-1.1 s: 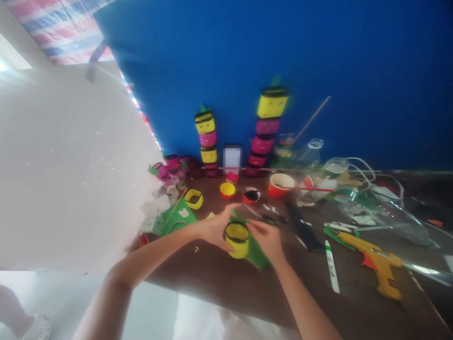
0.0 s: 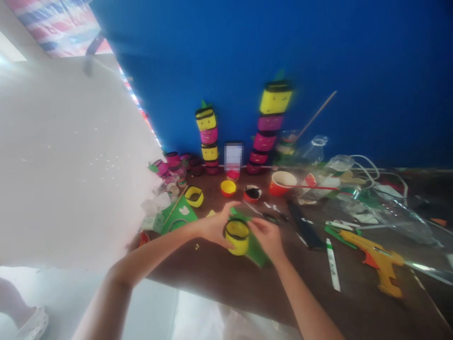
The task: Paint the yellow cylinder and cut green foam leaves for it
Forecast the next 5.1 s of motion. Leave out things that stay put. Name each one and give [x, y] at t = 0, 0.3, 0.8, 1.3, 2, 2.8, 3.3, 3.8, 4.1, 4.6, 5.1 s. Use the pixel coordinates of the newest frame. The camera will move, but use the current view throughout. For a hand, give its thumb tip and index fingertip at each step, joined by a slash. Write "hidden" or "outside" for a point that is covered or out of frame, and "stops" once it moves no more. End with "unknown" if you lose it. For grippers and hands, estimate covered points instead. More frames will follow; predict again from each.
yellow cylinder with green leaves: [237, 237] [236, 235] [235, 230] [236, 227] [204, 176] [206, 181] stops
pale yellow foam piece: hidden hidden hidden hidden [212, 221] [212, 221] [215, 219] [213, 217] [242, 232] [253, 238] [253, 235]
square green foam sheet: [256, 250] [256, 250] [256, 250] [256, 250] [256, 250] [256, 250] [256, 250] [247, 239] [248, 242] [251, 240] [249, 238]
left hand: [234, 252]/[237, 203] [233, 249]/[236, 202] [234, 242]/[233, 196] [234, 238]/[233, 194] [208, 183]/[196, 158] [206, 185]/[203, 169] [211, 226]/[217, 220] [208, 221]/[214, 214] [234, 239]/[242, 232] [250, 269]/[253, 242] [251, 269]/[256, 243]
right hand: [247, 222]/[246, 221] [249, 223]/[245, 219] [253, 224]/[247, 215] [258, 223]/[251, 210] [255, 220]/[250, 212] [265, 214]/[261, 211] [266, 230]/[261, 229] [250, 256]/[243, 245] [267, 243]/[259, 237] [280, 231]/[274, 228] [286, 224]/[279, 213]

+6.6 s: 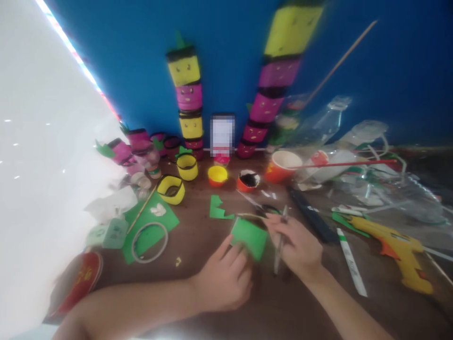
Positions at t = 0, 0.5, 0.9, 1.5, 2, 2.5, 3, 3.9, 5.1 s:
pale yellow foam piece: [252, 217] [246, 236] [245, 235] [241, 232] [247, 237] stops
clear pen with black ends: [281, 240] [285, 281] [277, 269] [283, 252] [296, 249] [281, 246] [283, 232] [281, 237] [282, 239]
left hand: [250, 283]/[252, 262] [247, 281]/[246, 256] [248, 280]/[248, 251] [252, 292]/[250, 250] [254, 294]/[253, 251] stops
right hand: [267, 229]/[262, 228] [260, 247]/[255, 248] [258, 243]/[252, 241] [261, 229]/[257, 227] [261, 225]/[257, 221] [244, 224]/[249, 236] [245, 220]/[258, 238] [243, 218]/[254, 238] [243, 220]/[252, 238]

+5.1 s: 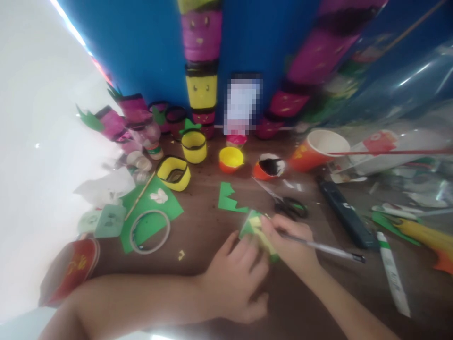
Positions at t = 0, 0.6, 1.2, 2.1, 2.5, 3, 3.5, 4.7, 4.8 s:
right hand: [261, 216]/[270, 237] [262, 216]/[272, 239] [264, 218]/[277, 241] [261, 218]/[273, 240] [261, 218]/[274, 241] [263, 219]/[275, 242] [267, 216]/[278, 240] stops

